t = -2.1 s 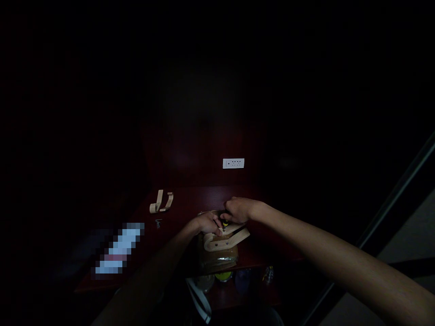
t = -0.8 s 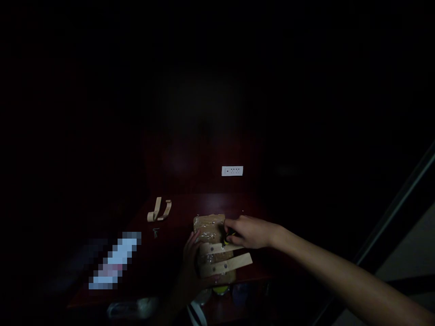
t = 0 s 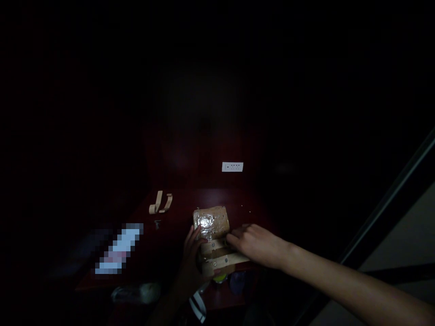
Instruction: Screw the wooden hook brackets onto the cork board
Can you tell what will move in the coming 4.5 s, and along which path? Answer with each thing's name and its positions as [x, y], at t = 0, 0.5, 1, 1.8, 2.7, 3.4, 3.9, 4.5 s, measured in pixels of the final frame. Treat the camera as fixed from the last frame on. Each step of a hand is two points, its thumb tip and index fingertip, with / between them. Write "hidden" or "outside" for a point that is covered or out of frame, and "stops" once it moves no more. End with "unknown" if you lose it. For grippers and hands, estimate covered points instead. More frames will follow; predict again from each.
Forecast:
yellow and black screwdriver: [228, 243] [221, 226] [220, 223] [221, 224] [221, 222] stops
left hand: [217, 268]/[207, 241] [212, 253]/[204, 225] [212, 253]/[202, 225] [212, 253]/[203, 225] [213, 231]/[210, 224] [210, 231]/[208, 234] stops
right hand: [239, 244]/[231, 244] [223, 227]/[222, 223] [219, 226]/[225, 224] [226, 228]/[220, 220] [223, 225]/[221, 221] [221, 223]/[223, 220] stops

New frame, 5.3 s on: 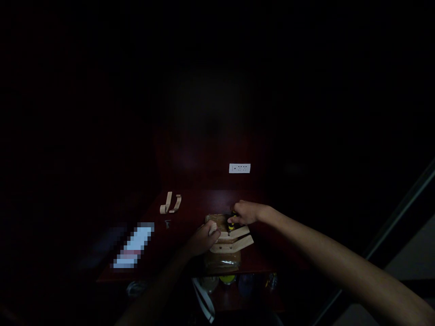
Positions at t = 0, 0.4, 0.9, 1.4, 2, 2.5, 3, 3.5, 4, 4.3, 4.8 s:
plastic-wrapped cork board with two wooden hooks attached: [222, 243] [222, 243] [222, 243] [222, 243] [222, 243] [222, 243] [222, 243] [223, 244] [217, 221] stops
yellow and black screwdriver: [232, 223] [232, 223] [231, 222] [231, 221] [230, 220] [231, 222] [231, 222] [264, 218] [252, 229] [249, 225] [246, 225]
left hand: [219, 231]/[217, 233] [219, 231]/[217, 234] [219, 231]/[217, 234] [219, 230]/[218, 233] [219, 231]/[217, 234] [219, 230]/[216, 235] [219, 230]/[217, 234] [217, 233]/[219, 234] [220, 241]/[216, 232] [228, 246]/[223, 238] [227, 241]/[222, 235]
right hand: [230, 223]/[237, 222] [230, 221]/[233, 220] [233, 222]/[231, 219] [230, 221]/[230, 217] [230, 222]/[229, 217] [228, 223]/[234, 217] [228, 222]/[236, 218] [265, 209]/[264, 210] [247, 228]/[244, 225] [239, 224]/[242, 212] [237, 223]/[239, 213]

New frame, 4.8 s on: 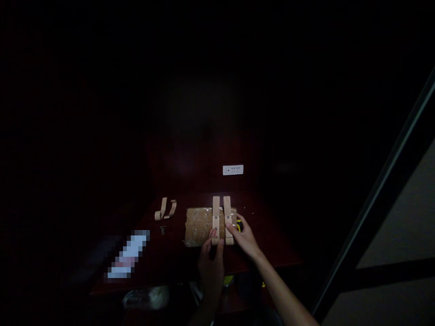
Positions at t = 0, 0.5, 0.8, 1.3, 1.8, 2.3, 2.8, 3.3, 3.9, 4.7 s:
plastic-wrapped cork board with two wooden hooks attached: [211, 226] [213, 231] [215, 237] [216, 241] [215, 241] [217, 240] [216, 241] [224, 242] [226, 243] [222, 242]
yellow and black screwdriver: [239, 225] [241, 228] [241, 232] [239, 238] [248, 232] [241, 234] [248, 232] [238, 225] [233, 218] [240, 244]
left hand: [220, 241]/[216, 236] [221, 245]/[220, 237] [220, 241]/[222, 238] [220, 242]/[222, 236] [198, 230]/[194, 223] [200, 237]/[193, 227] [201, 234]/[194, 223] [200, 242]/[195, 239] [204, 224]/[199, 218] [198, 217]/[201, 221]
right hand: [229, 224]/[232, 213] [233, 224]/[233, 219] [233, 227]/[233, 227] [230, 237]/[228, 237] [240, 229]/[236, 231] [235, 233]/[233, 228] [238, 230]/[241, 222] [231, 229]/[232, 216] [229, 221]/[225, 209] [234, 257]/[237, 232]

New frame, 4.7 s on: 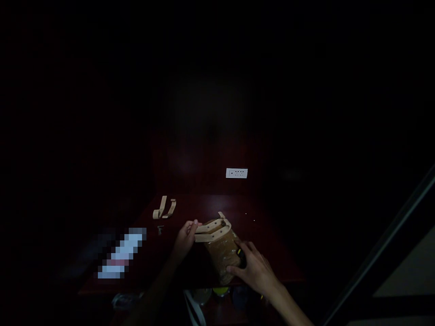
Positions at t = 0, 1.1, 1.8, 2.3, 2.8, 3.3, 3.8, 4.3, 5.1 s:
plastic-wrapped cork board with two wooden hooks attached: [221, 249] [211, 243] stops
yellow and black screwdriver: [241, 254] [241, 236] [255, 228] [247, 221] [245, 221] [245, 221] [256, 223] [235, 200] [234, 213]
curved wooden hook bracket: [171, 209] [171, 209] [171, 209] [173, 207] [189, 217] [188, 202] [201, 191] [213, 205] [228, 218]
left hand: [198, 220]/[201, 225] [205, 244]/[197, 228] [154, 213]/[154, 213] [171, 219]/[171, 216] [195, 218]/[194, 221] [185, 196]/[184, 198] [187, 191]/[187, 193] [204, 208]/[203, 207] [204, 231]/[207, 226]
right hand: [233, 268]/[237, 240] [232, 233]/[232, 230] [256, 221]/[254, 225] [249, 221]/[249, 221] [249, 221]/[249, 222] [248, 221]/[248, 221] [250, 220]/[249, 216] [226, 218]/[225, 199] [229, 218]/[227, 217]

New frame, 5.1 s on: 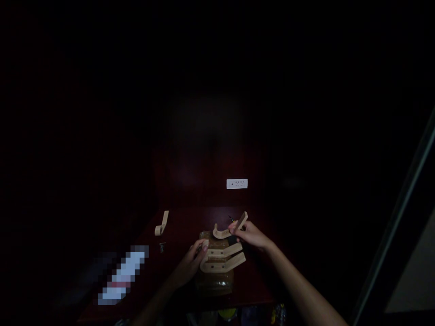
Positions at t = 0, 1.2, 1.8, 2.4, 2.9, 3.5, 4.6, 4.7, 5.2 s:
curved wooden hook bracket: [230, 231] [222, 235] [222, 239] stops
left hand: [206, 246]/[209, 241] [204, 239]/[208, 229] [204, 242]/[209, 232] [203, 243]/[209, 232] [204, 244]/[207, 232] [205, 244]/[208, 232] [202, 248]/[205, 230] [200, 249]/[204, 229] [177, 229]/[180, 226]
right hand: [231, 230]/[229, 230] [230, 240]/[226, 236] [232, 243]/[226, 239] [231, 243]/[225, 239] [230, 243]/[224, 239] [230, 243]/[225, 239] [235, 244]/[229, 239] [236, 242]/[230, 237] [231, 230]/[229, 231]

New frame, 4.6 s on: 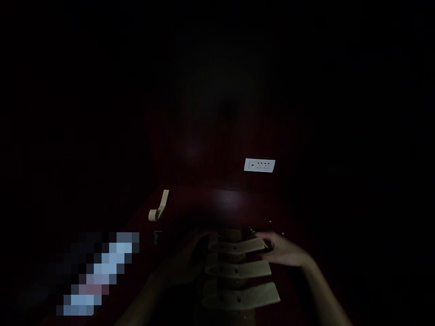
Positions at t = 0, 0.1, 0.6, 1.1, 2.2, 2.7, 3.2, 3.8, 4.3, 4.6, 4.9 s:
curved wooden hook bracket: [237, 246] [237, 247] [235, 246] [235, 246] [235, 246] [235, 246] [235, 246] [231, 248] [229, 248] [227, 246] [226, 237]
small metal screw: hidden hidden hidden hidden [204, 218] [225, 219] [245, 215] [234, 232] [227, 244] [230, 244] [233, 238]
left hand: [208, 257]/[214, 231] [205, 257]/[211, 229] [174, 222]/[179, 218] [156, 230]/[159, 231] [202, 219]/[203, 215] [224, 217]/[225, 215] [242, 214]/[242, 211] [213, 229]/[218, 217] [208, 247]/[214, 232] [211, 247]/[216, 234] [211, 237]/[214, 225]
right hand: [258, 259]/[247, 245] [258, 254]/[248, 242] [248, 229]/[244, 228] [249, 229]/[244, 226] [252, 235]/[248, 229] [252, 226]/[249, 225] [255, 224]/[249, 212] [242, 236]/[236, 235] [234, 246]/[230, 247] [239, 249]/[233, 250] [243, 243]/[237, 242]

